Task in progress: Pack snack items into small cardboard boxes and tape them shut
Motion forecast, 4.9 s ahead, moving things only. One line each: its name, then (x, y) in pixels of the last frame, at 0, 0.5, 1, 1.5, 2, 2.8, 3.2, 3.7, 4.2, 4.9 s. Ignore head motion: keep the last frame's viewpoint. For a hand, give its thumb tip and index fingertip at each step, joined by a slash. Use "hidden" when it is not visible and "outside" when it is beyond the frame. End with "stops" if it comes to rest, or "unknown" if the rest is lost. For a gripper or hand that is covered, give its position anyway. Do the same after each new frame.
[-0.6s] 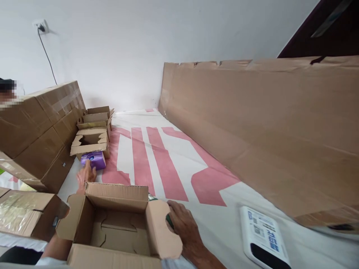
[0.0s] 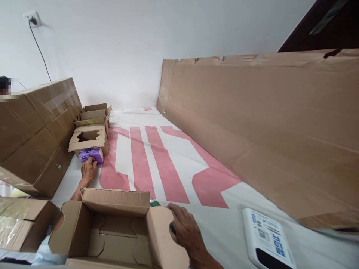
small open cardboard box: (114, 233) (114, 233) (114, 233) (105, 222) (84, 180) (76, 161) (76, 162) (81, 157) (79, 157) (76, 165)
left hand: (96, 161)/(96, 161) (97, 162)/(96, 158) (57, 206)/(69, 187) (97, 266)/(107, 241) (72, 195)/(80, 192) (68, 180)/(69, 164) (81, 190)/(78, 188) (96, 169)/(93, 165) (100, 167)/(98, 162) (20, 239)/(39, 190)
right hand: (171, 222)/(160, 210) (166, 217)/(160, 211) (161, 214)/(158, 210) (156, 211)/(156, 208) (156, 210)/(156, 207) (156, 209)/(156, 207) (156, 209)/(157, 208) (159, 212)/(159, 210) stops

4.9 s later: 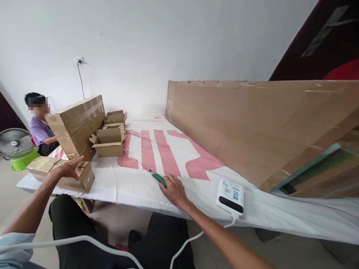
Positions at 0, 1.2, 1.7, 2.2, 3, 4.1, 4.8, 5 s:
small taped cardboard box: (75, 177) (118, 180) (119, 181) (120, 181) (123, 183) (119, 185) stops
green utility knife: (159, 179) (159, 179) (157, 179) (139, 171) (140, 175) (108, 180) (102, 177) (101, 174)
left hand: (76, 180)/(85, 158) (98, 166)/(97, 164) (99, 171)/(100, 169) (98, 174)/(100, 171) (100, 180)/(102, 177) (100, 188)/(102, 179) (101, 189)/(102, 180) (100, 186)/(101, 178)
right hand: (162, 183)/(162, 182) (163, 183)/(163, 182) (162, 184)/(162, 183) (142, 175)/(141, 177) (144, 178)/(142, 178) (122, 178)/(119, 180) (115, 175)/(115, 180) (111, 173)/(116, 175)

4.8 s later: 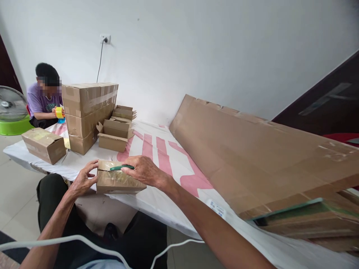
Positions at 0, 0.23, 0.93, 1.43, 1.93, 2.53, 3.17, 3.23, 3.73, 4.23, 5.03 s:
small taped cardboard box: (119, 177) (119, 177) (120, 174) (120, 172) (119, 170) (118, 172) (118, 169) stops
green utility knife: (122, 167) (118, 164) (160, 158) (154, 175) (170, 184) stops
white Super Meal snack pouch: hidden hidden hidden (125, 164) (125, 164) (125, 164) (125, 164) (125, 164) (125, 164) (125, 164) (118, 163)
left hand: (102, 177)/(104, 168) (101, 174)/(102, 166) (103, 167)/(103, 160) (103, 173)/(103, 156) (103, 178)/(102, 149) (102, 176)/(104, 154) (107, 166)/(107, 151) (108, 165)/(108, 152) (93, 157)/(95, 150) (104, 170)/(100, 155) (105, 173)/(103, 172)
right hand: (123, 167)/(120, 171) (117, 164)/(122, 167) (162, 162)/(156, 160) (153, 178)/(151, 175) (129, 185)/(134, 158) (126, 180)/(132, 160) (125, 175)/(132, 160) (125, 173)/(132, 159) (146, 164)/(144, 156) (142, 170)/(136, 168) (127, 168)/(127, 167)

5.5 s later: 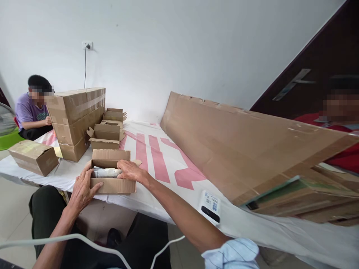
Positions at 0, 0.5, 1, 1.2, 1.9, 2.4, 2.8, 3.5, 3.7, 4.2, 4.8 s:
small taped cardboard box: (112, 175) (113, 177) (120, 182) (120, 182) (120, 182) (120, 182) (120, 182) (120, 182) (120, 182) (120, 182) (114, 170)
white Super Meal snack pouch: (107, 173) (113, 166) (116, 160) (116, 161) (115, 159) (115, 152) (114, 144) (112, 144) (112, 145) (112, 142) (87, 112)
left hand: (99, 182)/(96, 171) (98, 181)/(92, 162) (104, 167)/(102, 152) (109, 166)/(107, 159) (97, 156)/(97, 149) (109, 163)/(101, 148) (107, 153)/(104, 140) (106, 153)/(103, 142) (106, 154)/(103, 142) (108, 149)/(103, 139) (86, 122)/(79, 114)
right hand: (119, 177)/(118, 173) (120, 164)/(121, 164) (126, 153)/(126, 155) (125, 153)/(125, 154) (135, 159)/(126, 152) (128, 159)/(128, 145) (122, 152)/(122, 146) (120, 151)/(121, 149) (120, 151)/(121, 149) (121, 149)/(121, 143) (126, 163)/(122, 153)

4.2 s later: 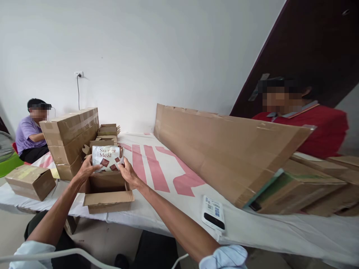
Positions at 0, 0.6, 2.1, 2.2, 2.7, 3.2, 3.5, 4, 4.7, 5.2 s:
small taped cardboard box: (108, 193) (108, 186) (108, 199) (108, 199) (109, 197) (108, 194) (108, 192) (111, 187) (104, 157) (103, 157)
white Super Meal snack pouch: (107, 158) (81, 134) (105, 161) (106, 159) (107, 157) (108, 155) (108, 154) (108, 154) hidden hidden
left hand: (103, 166)/(99, 156) (81, 142)/(74, 136) (104, 162)/(101, 160) (105, 161)/(102, 159) (107, 158)/(103, 155) unknown
right hand: (117, 164)/(116, 158) (123, 178)/(119, 168) (137, 202)/(131, 196) unknown

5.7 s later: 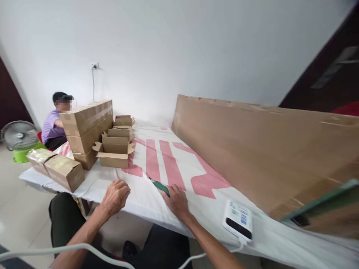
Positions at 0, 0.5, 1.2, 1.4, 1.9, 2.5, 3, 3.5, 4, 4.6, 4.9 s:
small taped cardboard box: (65, 173) (65, 173) (76, 178) (80, 178) (92, 183) (114, 184) (116, 183) (117, 184) (118, 185) (118, 187) (118, 188)
green utility knife: (160, 187) (160, 187) (160, 187) (160, 187) (160, 187) (160, 187) (160, 187) (160, 187) (160, 187) (160, 186) (161, 176)
left hand: (128, 191)/(131, 193) (74, 180)/(66, 169) (82, 183)/(78, 173) (72, 171)/(65, 166) (77, 177)/(74, 172) (93, 179)/(92, 178) (96, 178)/(97, 174) (99, 179)/(101, 173) (100, 179)/(102, 175) (100, 186)/(102, 180) (100, 188)/(102, 181)
right hand: (164, 190)/(164, 190) (164, 192)/(165, 193) (164, 192)/(166, 193) (164, 192)/(166, 193) (164, 192)/(165, 192) (164, 191)/(165, 191) (164, 190)/(163, 186) (137, 193)/(134, 186) (153, 189)/(151, 184) (166, 192)/(164, 191) (164, 178)/(163, 184)

